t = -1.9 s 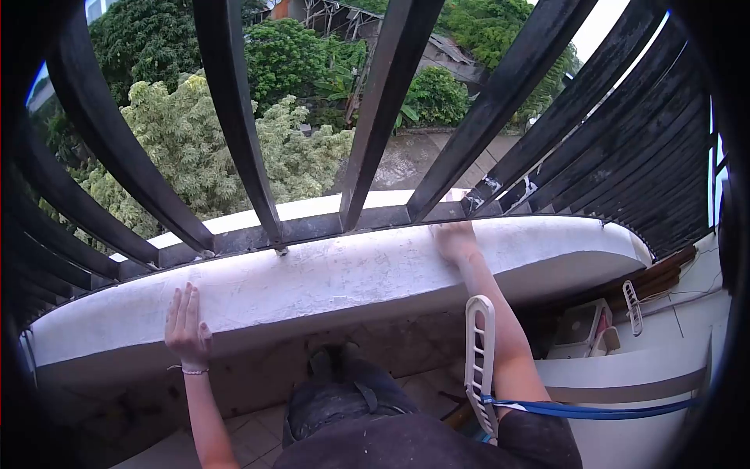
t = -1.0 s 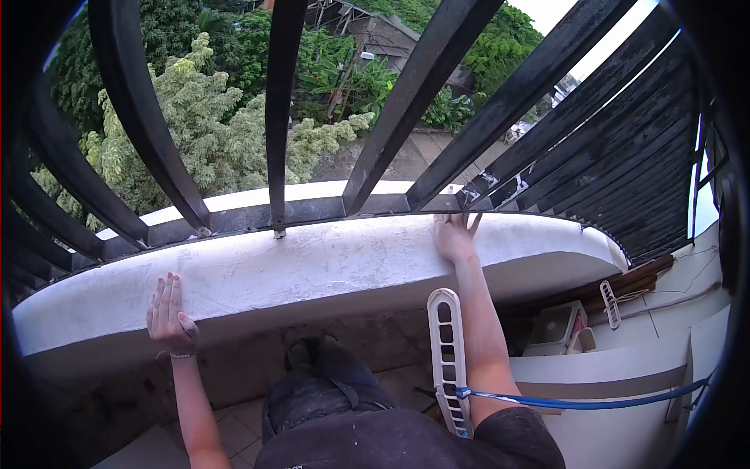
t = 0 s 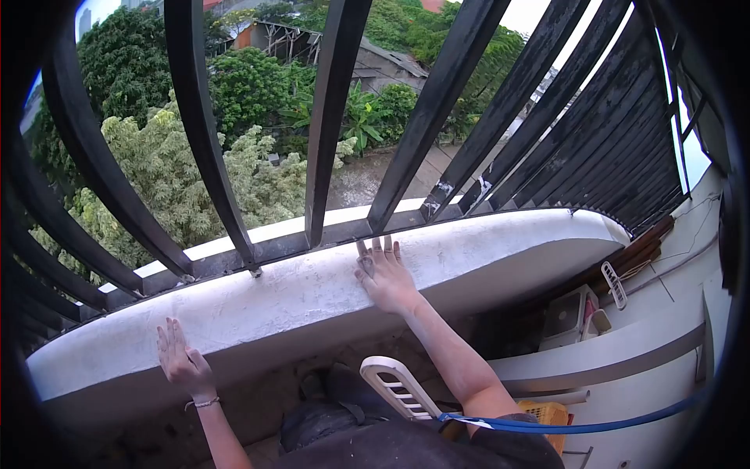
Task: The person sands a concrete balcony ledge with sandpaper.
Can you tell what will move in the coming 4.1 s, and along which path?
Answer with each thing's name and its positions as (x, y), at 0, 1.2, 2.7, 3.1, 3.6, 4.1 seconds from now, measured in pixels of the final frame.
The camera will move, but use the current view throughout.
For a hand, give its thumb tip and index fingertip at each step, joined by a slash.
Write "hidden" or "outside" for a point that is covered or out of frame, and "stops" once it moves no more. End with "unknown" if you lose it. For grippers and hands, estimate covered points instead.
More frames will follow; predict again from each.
small worn piece of sandpaper: (366, 265) hidden (403, 242) (347, 280) (307, 321) (204, 304)
left hand: (184, 349)/(172, 320) (182, 339)/(164, 303) (182, 335)/(165, 303) (182, 336)/(163, 305) (183, 336)/(162, 306) (170, 363)/(171, 354)
right hand: (356, 270)/(361, 241) (430, 228)/(434, 217) (394, 245)/(399, 228) (336, 282)/(332, 261) (297, 322)/(274, 291) (200, 313)/(192, 284)

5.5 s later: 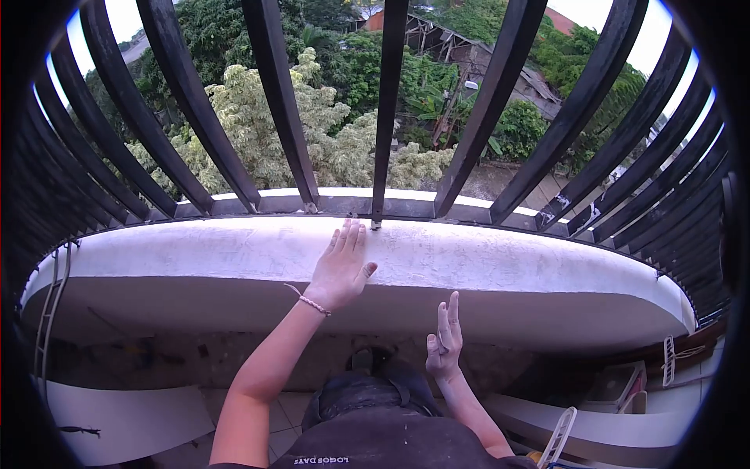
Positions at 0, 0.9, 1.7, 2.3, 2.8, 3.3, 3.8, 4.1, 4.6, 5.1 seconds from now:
small worn piece of sandpaper: (441, 347) (506, 361) hidden hidden hidden hidden hidden hidden (511, 357) (485, 334)
left hand: (375, 262)/(360, 227) (468, 246)/(442, 225) (524, 257)/(505, 234) (554, 330)/(565, 292) (558, 259)/(546, 233) (582, 325)/(590, 295) (548, 253)/(540, 228) (540, 275)/(542, 244) (447, 234)/(421, 220) (432, 220)/(412, 205)
right hand: (435, 332)/(443, 300) (502, 351)/(519, 322) (528, 370)/(547, 347) (555, 383)/(573, 362) (538, 412)/(557, 400) (544, 417)/(560, 403) (546, 412)/(564, 399) (529, 408)/(539, 397) (514, 360)/(514, 353) (485, 346)/(488, 334)

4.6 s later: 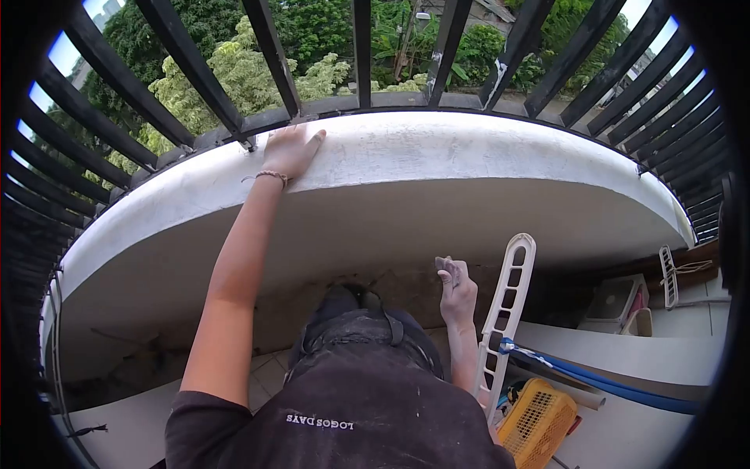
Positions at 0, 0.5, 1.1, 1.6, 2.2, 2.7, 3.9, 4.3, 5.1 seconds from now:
small worn piece of sandpaper: (441, 265) (375, 234) (410, 209) (375, 155) (340, 144) (317, 138) hidden hidden (467, 213)
left hand: (323, 135)/(302, 130) (312, 126)/(297, 120) (377, 145)/(372, 116) (316, 129)/(316, 115) (307, 159)/(292, 135) (299, 159)/(289, 137) (293, 163)/(294, 135) (294, 166)/(294, 136) (379, 134)/(359, 135)
right hand: (443, 268)/(447, 260) (380, 250)/(377, 233) (408, 223)/(410, 200) (377, 172)/(376, 150) (313, 120)/(327, 110) (322, 142)/(325, 120) (312, 127)/(324, 120) (317, 114)/(321, 96) (460, 208)/(476, 184)

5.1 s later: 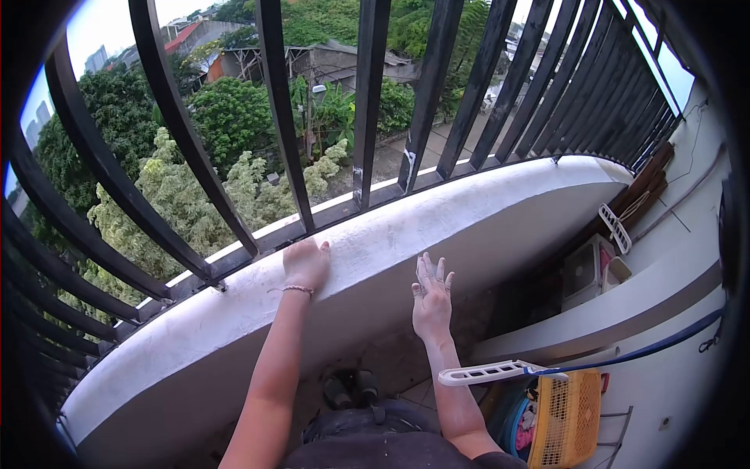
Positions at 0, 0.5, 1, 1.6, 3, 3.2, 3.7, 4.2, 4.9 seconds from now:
left hand: (328, 246)/(310, 250) (409, 239)/(395, 211) (463, 222)/(452, 196) (473, 234)/(474, 211) (420, 327)/(424, 322) (406, 312)/(413, 309) (411, 321)/(415, 317) (412, 332)/(416, 329) (437, 318)/(442, 317)

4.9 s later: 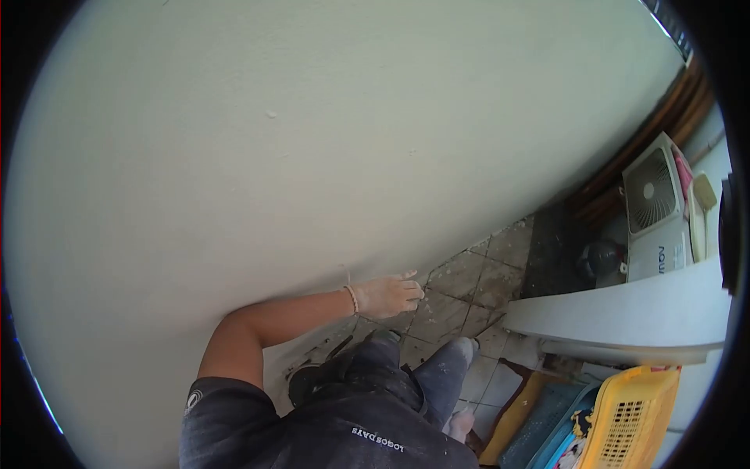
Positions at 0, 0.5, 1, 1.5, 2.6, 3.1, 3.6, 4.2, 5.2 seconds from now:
small worn piece of sandpaper: hidden (521, 332) (521, 377) (526, 357) (556, 331) (597, 319) hidden hidden hidden
round black stool with chrome backrest: (307, 385) (307, 385) (321, 393) (335, 385) (425, 335) stops
left hand: (396, 310)/(409, 307) (428, 342)/(406, 318) (371, 428)/(353, 423) (390, 398)/(380, 394) (506, 350)/(495, 331) (279, 222)/(209, 125) unknown
right hand: (466, 406)/(464, 412) (522, 324)/(517, 322) (524, 367)/(520, 364) (520, 366)/(515, 348) (544, 342)/(542, 322) (567, 280)/(565, 256) unknown

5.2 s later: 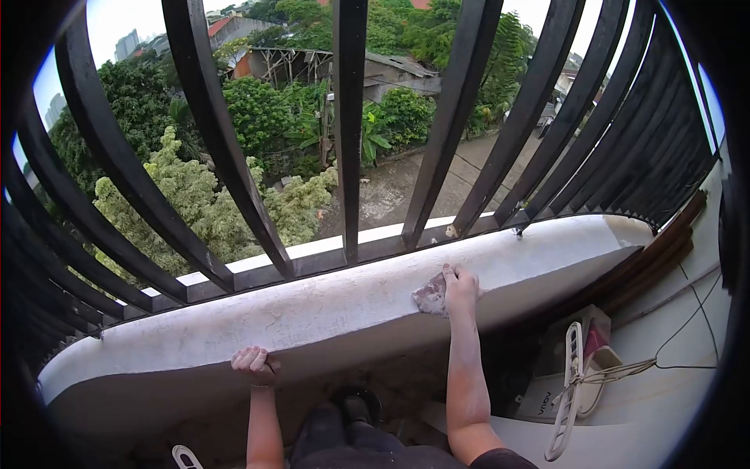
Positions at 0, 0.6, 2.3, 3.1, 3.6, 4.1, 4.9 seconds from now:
small worn piece of sandpaper: (430, 295) (423, 291) (407, 290) stops

